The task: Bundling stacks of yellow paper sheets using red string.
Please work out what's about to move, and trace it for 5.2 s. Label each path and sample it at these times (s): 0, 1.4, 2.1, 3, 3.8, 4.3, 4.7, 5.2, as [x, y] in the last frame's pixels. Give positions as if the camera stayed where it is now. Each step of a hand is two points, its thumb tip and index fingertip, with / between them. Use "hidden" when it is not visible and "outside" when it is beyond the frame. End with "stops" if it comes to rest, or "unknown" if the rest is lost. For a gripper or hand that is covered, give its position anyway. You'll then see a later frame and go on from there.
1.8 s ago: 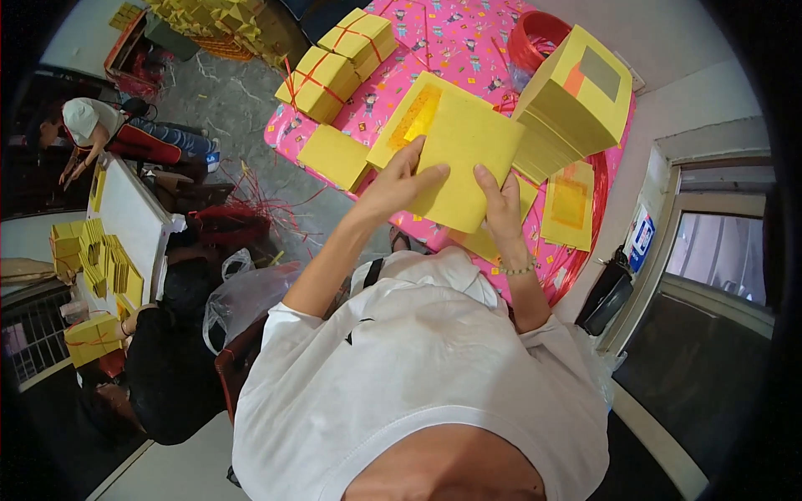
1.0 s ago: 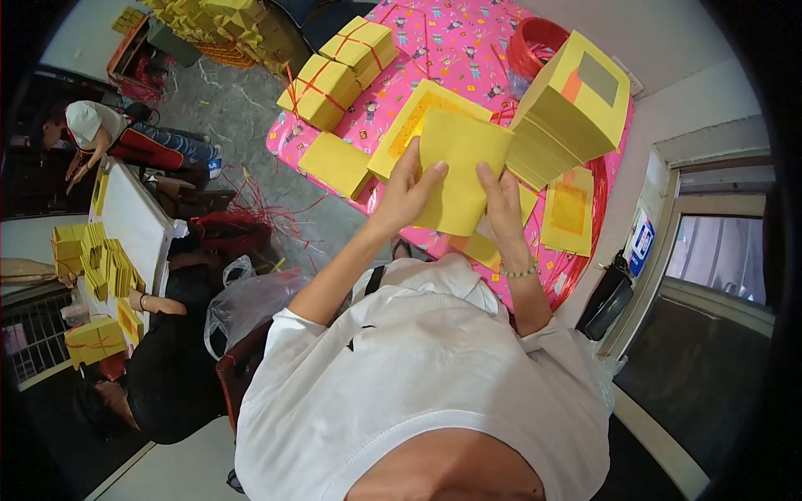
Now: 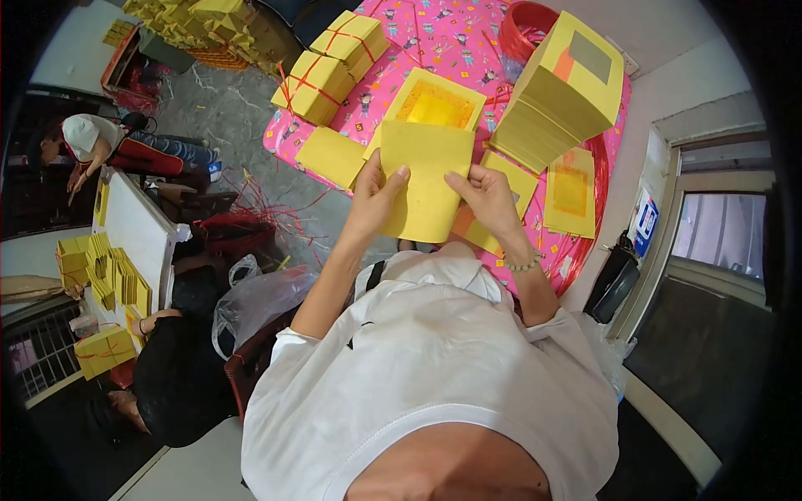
yellow paper sheets with gold foil print: [425, 179] [347, 200] [337, 159] [340, 160] [330, 155] stops
yellow paper sheets with gold foil print: [435, 108] [435, 108] [435, 108] [435, 108] [428, 126] [431, 122] [442, 133] [471, 164]
left hand: [409, 169]/[408, 148] [330, 198]/[325, 186] [325, 161]/[322, 157] [326, 164]/[311, 166] [401, 174]/[401, 167] [402, 173]/[407, 158] [408, 154]/[413, 145] [444, 167]/[432, 143]
right hand: [453, 171]/[444, 171] [392, 217]/[391, 218] [447, 177]/[447, 165] [433, 194]/[442, 171] [433, 181]/[438, 178] [431, 176]/[435, 173] [455, 156]/[483, 130] [477, 169]/[471, 151]

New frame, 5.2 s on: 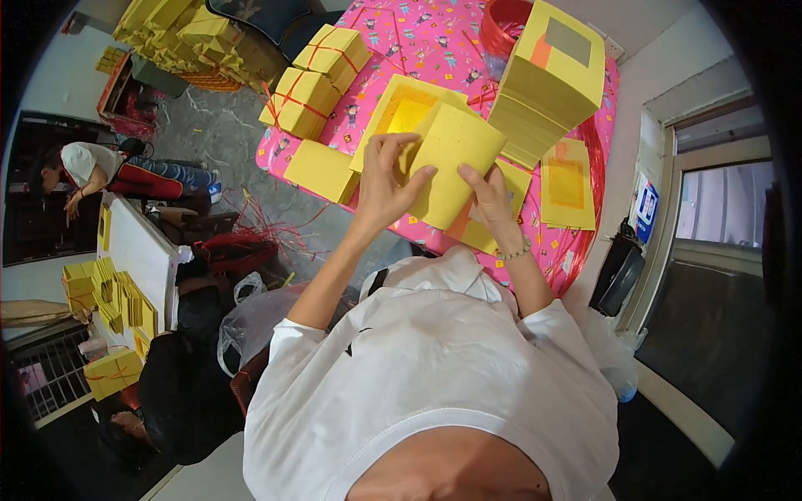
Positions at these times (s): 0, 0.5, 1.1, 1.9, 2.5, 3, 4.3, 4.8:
yellow paper sheets with gold foil print: [454, 163] [457, 177] [463, 181] [461, 175] [461, 192] [440, 188] [433, 209] [336, 117]
left hand: [428, 170]/[415, 147] [442, 179]/[440, 152] [445, 176]/[446, 157] [452, 172]/[453, 151] [446, 186]/[442, 156] [425, 181]/[423, 159] [416, 206]/[410, 181] [310, 120]/[314, 112]
right hand: [462, 168]/[456, 151] [463, 177]/[464, 162] [477, 183]/[480, 159] [473, 174]/[478, 146] [497, 154]/[487, 149] [469, 185]/[461, 181] [460, 174]/[450, 174] [471, 185]/[464, 178]

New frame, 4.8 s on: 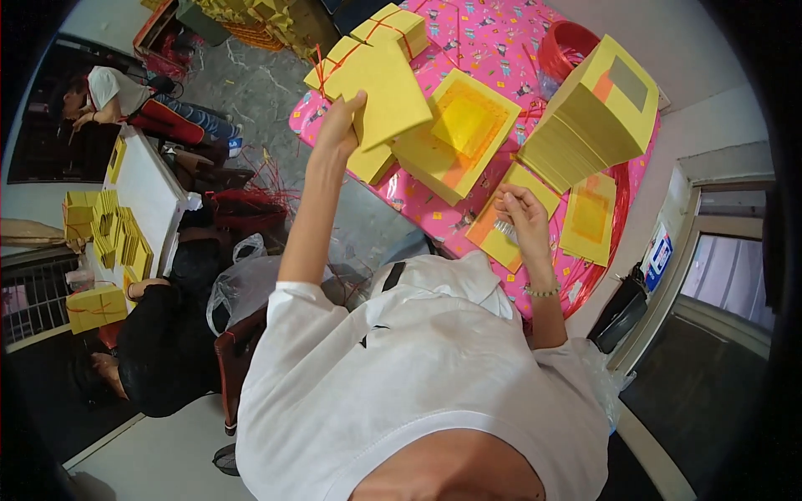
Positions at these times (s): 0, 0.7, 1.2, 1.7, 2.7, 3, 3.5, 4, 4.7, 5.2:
yellow paper sheets with gold foil print: [368, 162] [368, 162] [345, 140] [373, 139] hidden hidden hidden hidden hidden hidden
yellow paper sheets with gold foil print: [388, 95] [343, 141] [319, 176] [328, 154] [357, 142] [352, 133] [360, 135] [353, 134] stops
left hand: [364, 91]/[368, 85] [333, 147]/[341, 141] [317, 189]/[326, 183] [327, 168]/[336, 163] [359, 156]/[355, 149] [358, 160]/[355, 156] [361, 159]/[353, 160] [354, 162]/[331, 165] [422, 176]/[426, 164] [423, 170]/[426, 163]
right hand: [508, 195]/[502, 187] [505, 192]/[502, 185] [369, 149]/[365, 123] [374, 185]/[366, 165] [382, 208]/[372, 183] [368, 184]/[363, 162] [377, 173]/[371, 149] [420, 200]/[416, 185] [463, 197]/[469, 191] [465, 188]/[469, 189]

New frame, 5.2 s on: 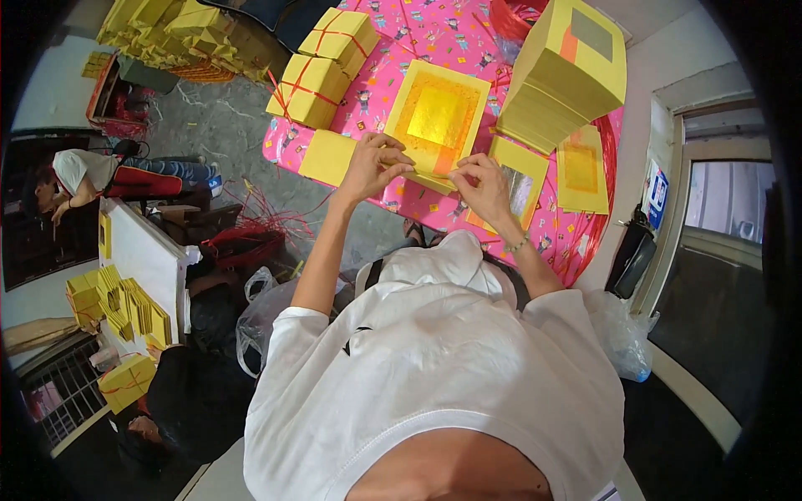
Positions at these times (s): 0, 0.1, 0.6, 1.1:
yellow paper sheets with gold foil print: [435, 119] [435, 118] [437, 115] [452, 123]
left hand: [408, 170]/[408, 162] [408, 170]/[408, 162] [412, 162]/[419, 149] [434, 140]/[439, 126]
right hand: [453, 177]/[458, 176] [454, 177]/[458, 176] [459, 166]/[462, 165] [470, 146]/[488, 113]

